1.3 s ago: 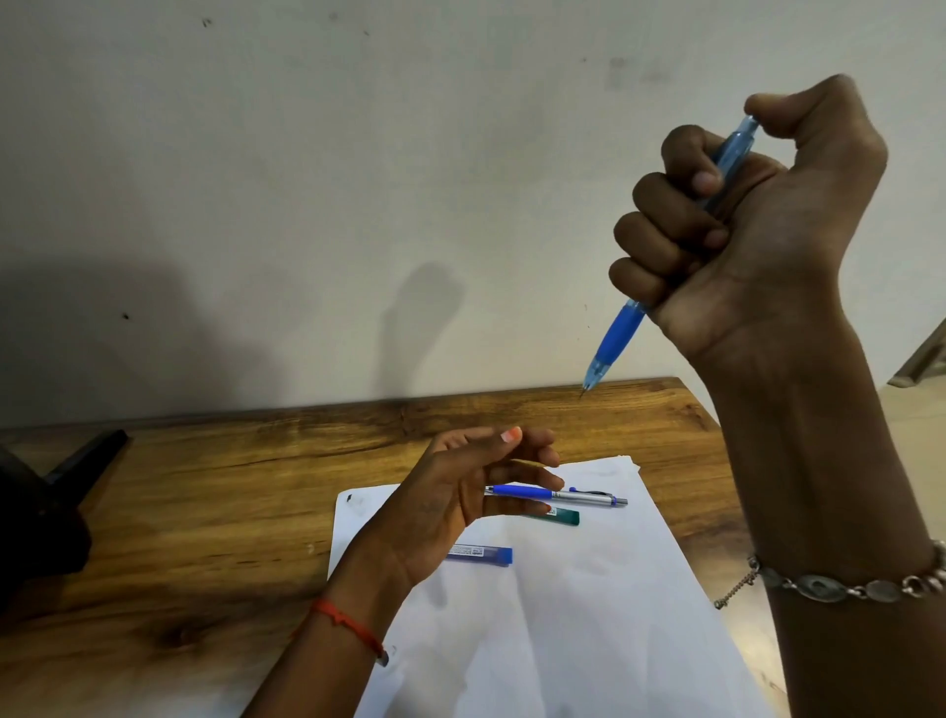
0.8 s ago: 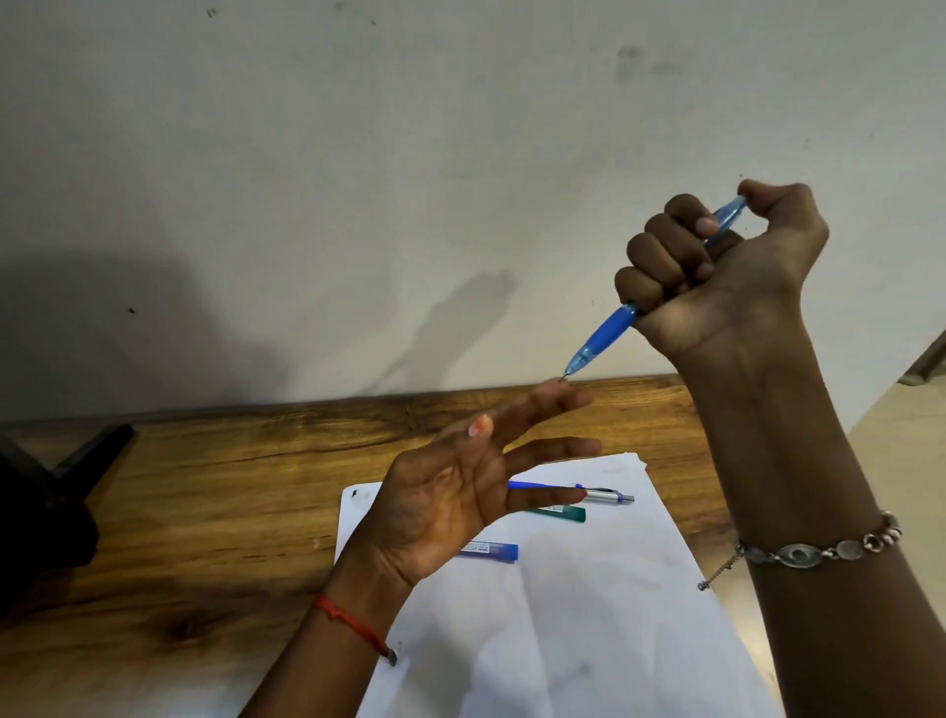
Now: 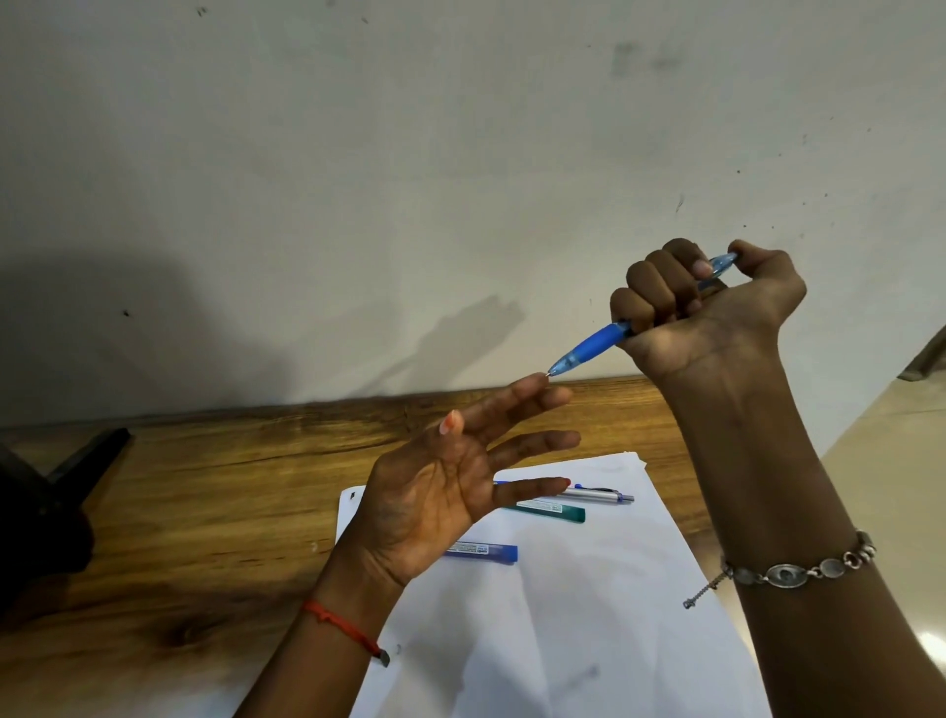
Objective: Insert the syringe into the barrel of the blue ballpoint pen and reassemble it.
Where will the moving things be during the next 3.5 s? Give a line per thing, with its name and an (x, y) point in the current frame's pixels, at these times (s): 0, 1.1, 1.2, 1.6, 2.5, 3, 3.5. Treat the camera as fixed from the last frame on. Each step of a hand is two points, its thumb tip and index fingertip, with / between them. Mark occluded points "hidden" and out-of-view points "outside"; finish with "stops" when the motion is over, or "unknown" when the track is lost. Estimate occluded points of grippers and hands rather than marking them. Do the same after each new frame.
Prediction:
translucent blue mechanical pencil: (645, 314) (579, 398) (583, 404) (583, 439) (532, 529) (529, 533) (524, 534)
left hand: (489, 408)/(560, 383) (476, 440)/(500, 435) (489, 452)/(511, 444) (502, 495)/(515, 478) (468, 511)/(473, 503) (465, 511)/(467, 500) (454, 510)/(456, 496)
right hand: (725, 246)/(708, 281) (649, 338)/(630, 359) (644, 345)/(628, 366) (634, 382)/(612, 393) (584, 545)/(585, 525) (574, 552)/(580, 527) (535, 551)/(542, 523)

